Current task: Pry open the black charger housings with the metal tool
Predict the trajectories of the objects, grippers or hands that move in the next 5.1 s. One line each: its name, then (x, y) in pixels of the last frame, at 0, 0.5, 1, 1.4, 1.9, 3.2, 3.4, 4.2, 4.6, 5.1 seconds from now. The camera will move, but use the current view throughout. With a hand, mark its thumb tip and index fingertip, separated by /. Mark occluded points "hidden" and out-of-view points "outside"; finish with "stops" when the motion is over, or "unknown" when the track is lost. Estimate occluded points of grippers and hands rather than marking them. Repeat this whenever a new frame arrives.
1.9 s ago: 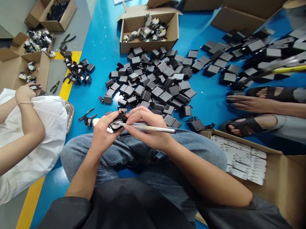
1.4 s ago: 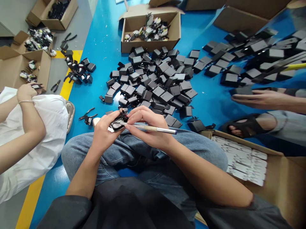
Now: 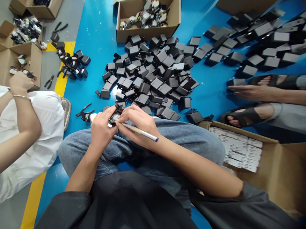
metal pry tool with blue end: (138, 130) (142, 111) (144, 109) (142, 110) (137, 115) (140, 117) (137, 119) (141, 115) (158, 113) (161, 121)
left hand: (117, 119)/(117, 107) (124, 121)/(120, 108) (125, 121)/(119, 108) (123, 121)/(118, 109) (119, 121)/(117, 109) (125, 120)/(121, 108) (124, 120)/(120, 108) (118, 117)/(113, 106) (120, 115)/(110, 104) (121, 117)/(113, 105)
right hand: (118, 122)/(121, 127) (118, 117)/(126, 117) (118, 117)/(126, 116) (119, 117)/(125, 117) (119, 118)/(124, 119) (118, 122)/(121, 119) (116, 122)/(120, 120) (121, 112)/(126, 115) (129, 106)/(132, 107) (131, 109)/(137, 120)

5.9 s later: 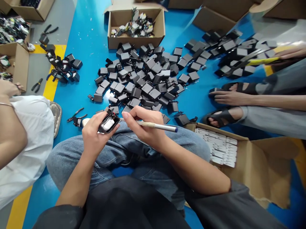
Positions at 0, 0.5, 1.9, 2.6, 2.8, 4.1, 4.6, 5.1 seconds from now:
metal pry tool with blue end: (152, 125) (146, 123) (145, 112) (145, 108) (145, 108) (146, 112) (143, 107) (145, 105)
right hand: (123, 113)/(132, 125) (121, 113)/(130, 123) (121, 111)/(132, 120) (123, 110)/(136, 119) (123, 110)/(136, 119) (120, 110)/(132, 120) (123, 110)/(132, 119) (124, 110)/(135, 118)

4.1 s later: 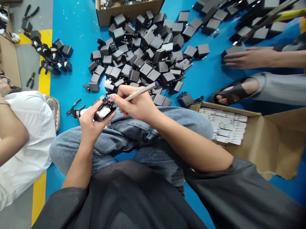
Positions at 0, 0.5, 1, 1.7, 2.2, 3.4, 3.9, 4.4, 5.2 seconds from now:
metal pry tool with blue end: (138, 94) (135, 90) (137, 86) (135, 95) (133, 103) (137, 97) (137, 97) (134, 95) (136, 88)

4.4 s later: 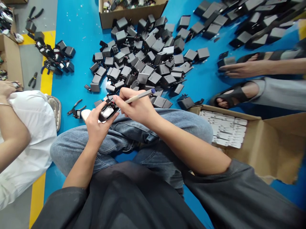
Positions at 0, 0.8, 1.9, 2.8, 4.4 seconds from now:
metal pry tool with blue end: (136, 97) (138, 90) (138, 89) (148, 110) hidden
right hand: (113, 96)/(126, 105) (117, 95)/(128, 103) (119, 93)/(132, 102) (117, 105)/(128, 113) unknown

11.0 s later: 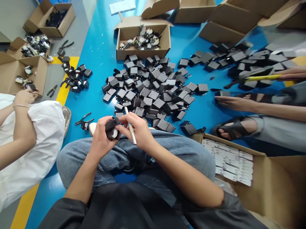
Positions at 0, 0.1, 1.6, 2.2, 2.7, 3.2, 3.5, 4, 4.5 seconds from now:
metal pry tool with blue end: (131, 127) (129, 128) (136, 121) (126, 125) (123, 131) (126, 130) (125, 124) (124, 120) (130, 121)
opened black charger housing with white insert: (113, 128) (112, 129) (111, 127) (87, 122) (76, 94) (76, 90) stops
black charger housing: (107, 119) (107, 119) (107, 119) (107, 119) (107, 119) (107, 119) (108, 119) (114, 120) (116, 119)
left hand: (118, 131)/(112, 117) (119, 131)/(111, 117) (121, 130)/(112, 115) (99, 123)/(94, 112) (81, 96)/(78, 94) (101, 101)/(95, 97) (113, 118)/(111, 115) (116, 128)/(111, 106) (107, 118)/(108, 107)
right hand: (116, 126)/(117, 123) (117, 125)/(116, 123) (119, 119)/(119, 114) (115, 124)/(112, 121) (115, 131)/(113, 129) (120, 128)/(119, 127) (121, 124)/(119, 123) (114, 127)/(112, 107) (115, 126)/(117, 107)

